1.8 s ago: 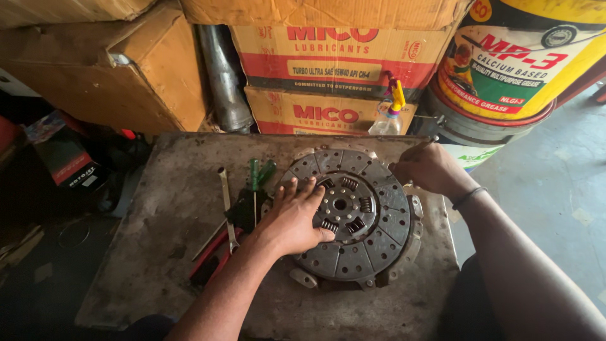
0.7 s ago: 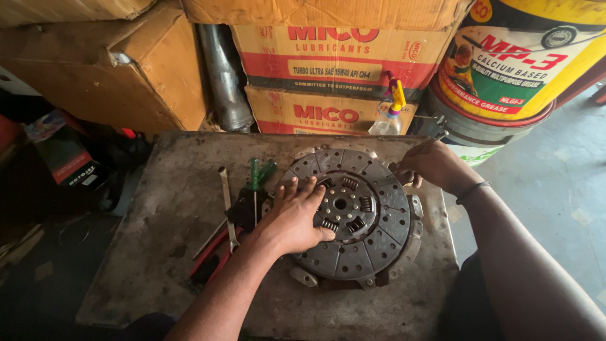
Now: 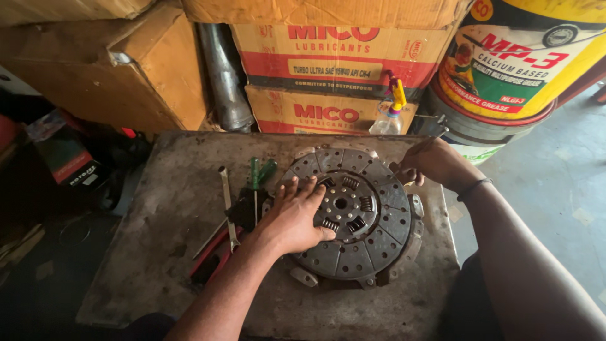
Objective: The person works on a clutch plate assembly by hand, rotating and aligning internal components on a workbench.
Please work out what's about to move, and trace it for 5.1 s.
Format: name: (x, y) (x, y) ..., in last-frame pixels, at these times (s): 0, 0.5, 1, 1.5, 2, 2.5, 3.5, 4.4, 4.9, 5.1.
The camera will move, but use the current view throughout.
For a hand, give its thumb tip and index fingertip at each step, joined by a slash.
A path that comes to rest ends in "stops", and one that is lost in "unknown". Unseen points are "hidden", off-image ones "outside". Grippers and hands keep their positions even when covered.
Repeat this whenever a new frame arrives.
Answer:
small silver wrench: (424, 146) (425, 147) (423, 148) (421, 151) (419, 153) (419, 152) (417, 154) (414, 155) (417, 154) (420, 153)
right hand: (404, 162)/(402, 172) (402, 163)/(398, 170) (403, 168)/(404, 176) (396, 168)/(399, 175) stops

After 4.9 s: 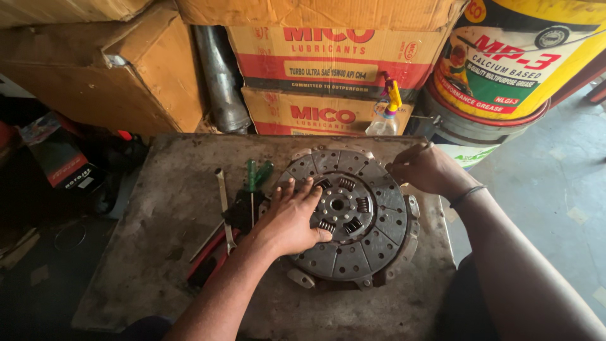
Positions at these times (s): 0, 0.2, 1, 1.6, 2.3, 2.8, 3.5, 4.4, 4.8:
small silver wrench: (413, 155) (416, 154) (411, 156) (412, 158) (407, 160) (408, 159) (413, 154) (411, 153) (400, 154)
right hand: (394, 171)/(394, 169) (393, 171)/(395, 173) (391, 172)/(394, 169) (392, 174)/(393, 168) (392, 173)/(393, 170) (392, 171)/(392, 169) (393, 172)/(396, 172) (383, 153)/(383, 151) (368, 165)/(364, 182)

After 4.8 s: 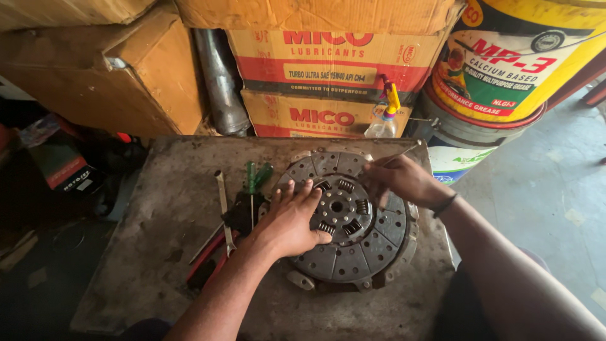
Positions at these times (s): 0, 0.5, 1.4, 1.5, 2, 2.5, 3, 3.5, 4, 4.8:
small silver wrench: (399, 155) (412, 146) (405, 148) (403, 145) (402, 142) (406, 145) (408, 148) (401, 144) (420, 131) (388, 156)
right hand: (367, 167)/(363, 184) (387, 145)/(375, 158) (389, 153)/(373, 168) (389, 148)/(377, 159) (387, 143)/(372, 154) (382, 167)/(384, 168) (395, 151)/(379, 160) (378, 164)/(378, 163) (408, 127)/(388, 149) (382, 141)/(376, 156)

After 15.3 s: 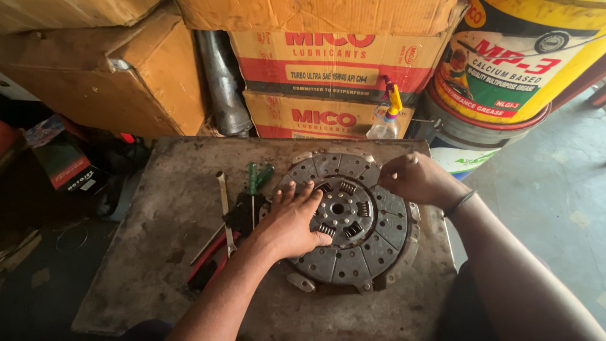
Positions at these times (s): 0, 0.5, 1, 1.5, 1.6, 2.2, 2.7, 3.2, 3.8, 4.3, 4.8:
small silver wrench: (400, 169) (403, 168) (402, 167) (403, 166) (399, 168) (402, 165) (400, 165) (400, 165) (418, 154) (411, 160) (411, 159)
right hand: (383, 182)/(382, 180) (384, 181)/(382, 182) (385, 181)/(384, 181) (385, 179)/(387, 183) (383, 181)/(383, 181) (387, 180)/(386, 181) (383, 180)/(384, 180) (383, 182)/(386, 181) (390, 168)/(387, 174) (391, 176)/(395, 174) (393, 176)/(396, 175)

